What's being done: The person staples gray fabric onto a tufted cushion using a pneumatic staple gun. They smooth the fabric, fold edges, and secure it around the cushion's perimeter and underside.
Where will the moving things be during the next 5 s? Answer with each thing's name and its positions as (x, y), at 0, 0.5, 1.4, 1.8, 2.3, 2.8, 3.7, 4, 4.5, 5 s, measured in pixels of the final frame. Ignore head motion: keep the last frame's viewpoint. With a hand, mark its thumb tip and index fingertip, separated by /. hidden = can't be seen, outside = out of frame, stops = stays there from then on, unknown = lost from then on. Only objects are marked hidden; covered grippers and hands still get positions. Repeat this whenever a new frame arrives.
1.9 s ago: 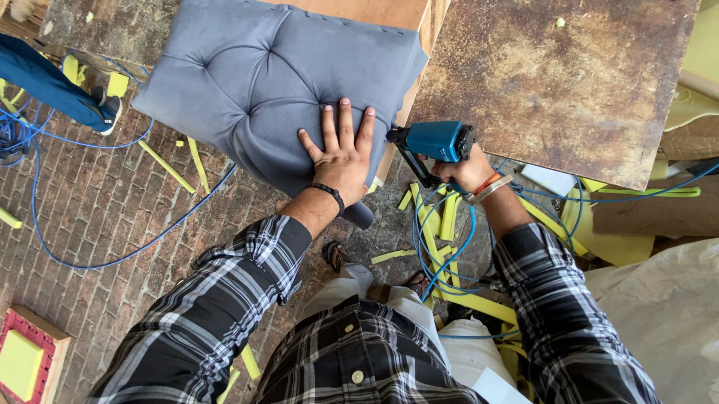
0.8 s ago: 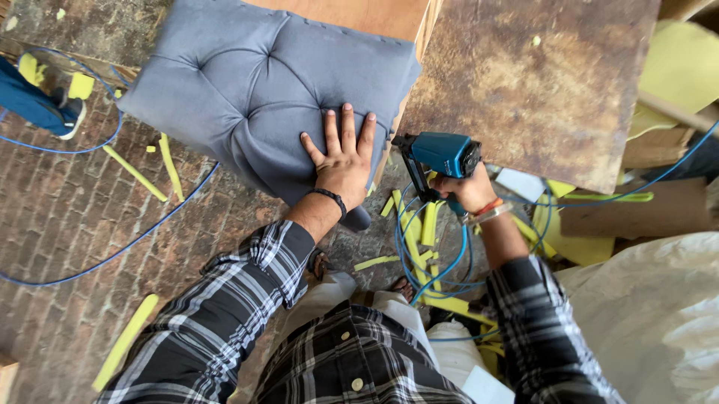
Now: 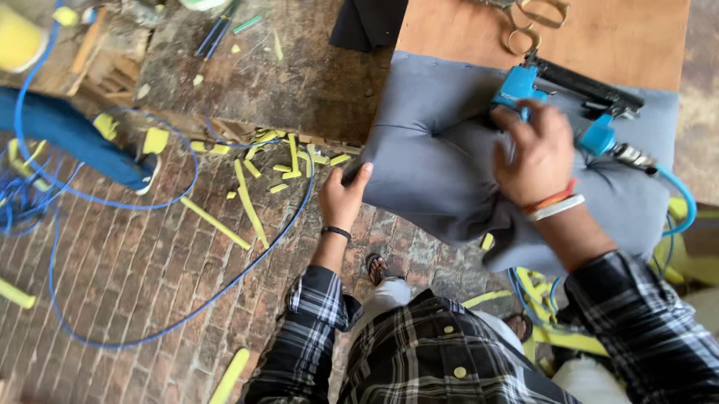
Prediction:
blue pneumatic staple gun: (556, 101) (527, 97) (527, 97) (527, 97) (436, 86) (336, 125) (365, 79) (348, 77) (328, 100) (356, 113)
left hand: (367, 169)/(357, 178) (361, 173)/(351, 199) (376, 179)/(391, 186) (384, 169)/(386, 190) (385, 161)/(386, 182) (395, 163)/(393, 172) (397, 136)/(409, 137) (415, 136)/(419, 142) (415, 142)/(420, 139) (415, 148)/(419, 150)
right hand: (498, 147)/(497, 114) (405, 166)/(424, 128) (368, 166)/(374, 138) (528, 145)/(577, 93) (462, 115)/(478, 97) (358, 149)/(369, 138) (395, 101)/(412, 87) (378, 102)/(394, 90) (363, 128)/(376, 113) (384, 141)/(407, 131)

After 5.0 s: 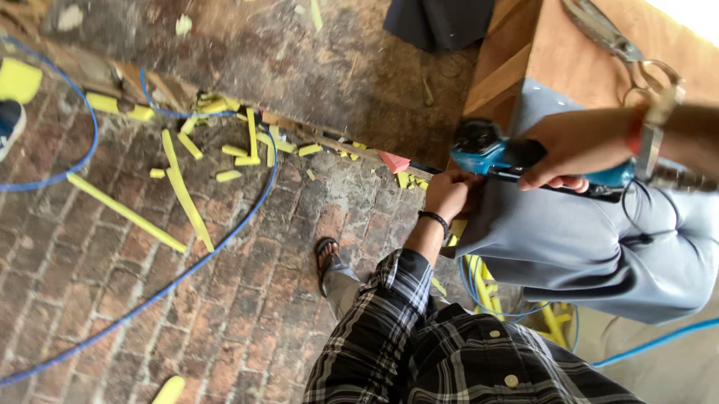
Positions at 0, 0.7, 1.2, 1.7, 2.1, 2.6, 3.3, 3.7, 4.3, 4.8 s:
blue pneumatic staple gun: (522, 160) (701, 320) outside (681, 181) (688, 223) stops
large brass-handled scissors: (624, 50) (624, 50) (624, 50) (624, 50) (627, 43) (470, 52) (347, 87) (359, 108) stops
left hand: (478, 178)/(478, 179) (574, 220)/(588, 174) (597, 196)/(603, 150) (586, 195)/(585, 147) (572, 215)/(580, 174) (451, 77)/(437, 82) (337, 108)/(331, 76) (577, 249)/(582, 245) (589, 262)/(614, 263) (590, 272)/(591, 275)
right hand: (520, 190)/(550, 184) (678, 344)/outside (688, 219)/outside (661, 175)/(684, 158) (615, 91)/(644, 48) (465, 107)/(459, 99) (571, 279)/(567, 273) (537, 300)/(518, 283) (565, 375)/(546, 331) (527, 352)/(530, 341)

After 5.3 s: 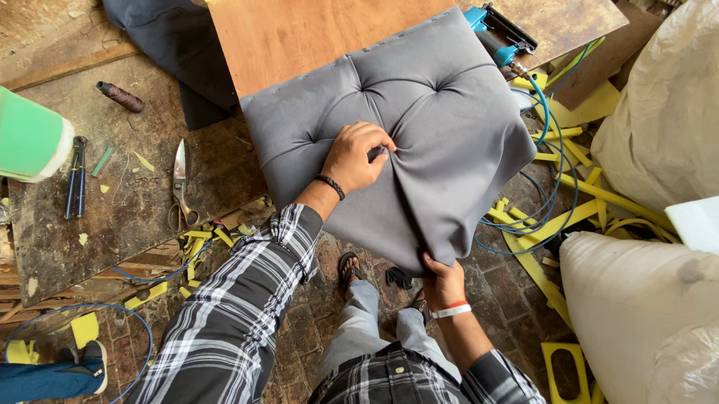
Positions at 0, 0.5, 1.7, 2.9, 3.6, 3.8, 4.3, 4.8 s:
left hand: (383, 154)/(386, 150) (390, 150)/(387, 148) (396, 187)/(415, 163) (404, 208)/(407, 202) (405, 216)/(399, 217) (405, 216)/(401, 216) (405, 221)/(407, 218) (374, 213)/(380, 198)
right hand: (423, 249)/(428, 234) (408, 193)/(409, 186) (412, 224)/(433, 213) (404, 224)/(410, 207) (415, 237)/(415, 219) (408, 241)/(415, 218) (407, 238)/(407, 228) (499, 188)/(514, 185)

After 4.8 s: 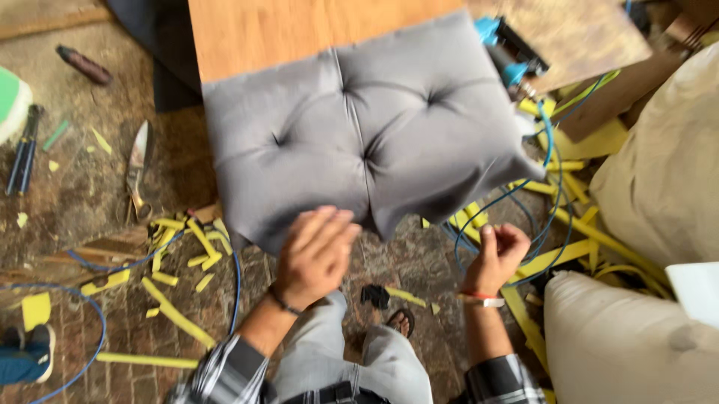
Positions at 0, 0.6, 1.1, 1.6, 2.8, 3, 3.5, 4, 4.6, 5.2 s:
wooden furniture frame with gray tufted cushion: (354, 101) (349, 72) (396, 63) (489, 273) outside outside (275, 373) (262, 372) (184, 364) (166, 376)
left hand: (342, 241)/(350, 226) (239, 185)/(258, 183) (222, 228)/(256, 211) outside outside outside outside outside outside outside
right hand: (489, 225)/(506, 225) (489, 87)/(488, 98) (625, 25)/(574, 62) outside/(692, 58) outside (273, 324)/(262, 344) (200, 250)/(208, 275) (218, 260)/(216, 250) (242, 373)/(254, 349) (218, 374)/(224, 362)

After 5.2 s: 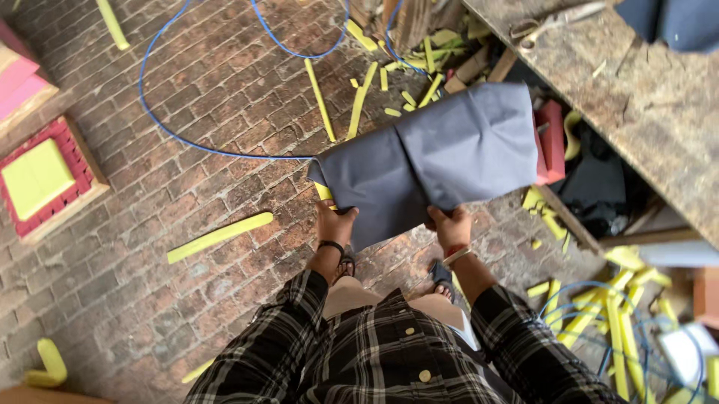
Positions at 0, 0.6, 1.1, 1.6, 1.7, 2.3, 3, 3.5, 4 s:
wooden furniture frame with gray tufted cushion: (421, 163) (421, 175) (427, 189) stops
left hand: (355, 209)/(332, 202) (283, 220)/(276, 214) (423, 134)/(430, 107) (411, 200)/(437, 194) (410, 209)/(434, 204) (406, 231)/(426, 228) (423, 162)/(434, 133) (418, 210)/(440, 184) (426, 180)/(440, 147)
right hand: (428, 199)/(433, 199) (434, 217)/(438, 219) (432, 231)/(435, 234) (435, 237)/(432, 237) (433, 239)/(430, 236) (426, 233)/(433, 228) (463, 226)/(441, 230) (460, 231)/(444, 230) (466, 224)/(448, 217)

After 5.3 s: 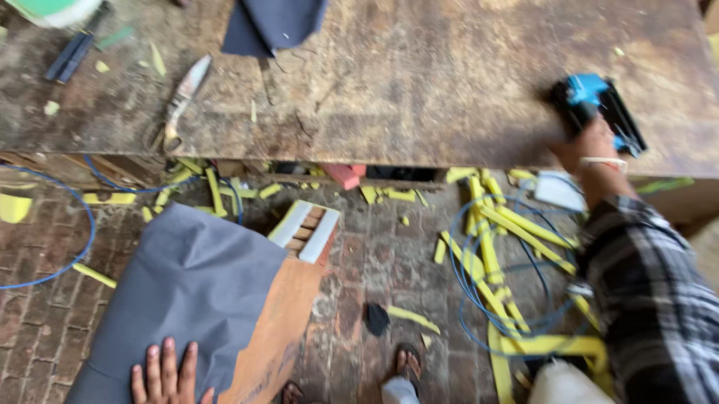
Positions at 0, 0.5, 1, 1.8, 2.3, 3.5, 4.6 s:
blue pneumatic staple gun: (593, 110) (536, 144) (269, 395) (258, 397) (253, 390) (351, 128) (351, 128)
wooden furniture frame with gray tufted cushion: (202, 309) (202, 309) (202, 309) (202, 309) (202, 309) (188, 332) (187, 326)
right hand: (544, 144)/(593, 108) (516, 175)/(550, 163) (295, 401)/(291, 389) outside/(280, 392) (271, 398)/(275, 388) (284, 231)/(288, 235) (300, 239)/(278, 235)

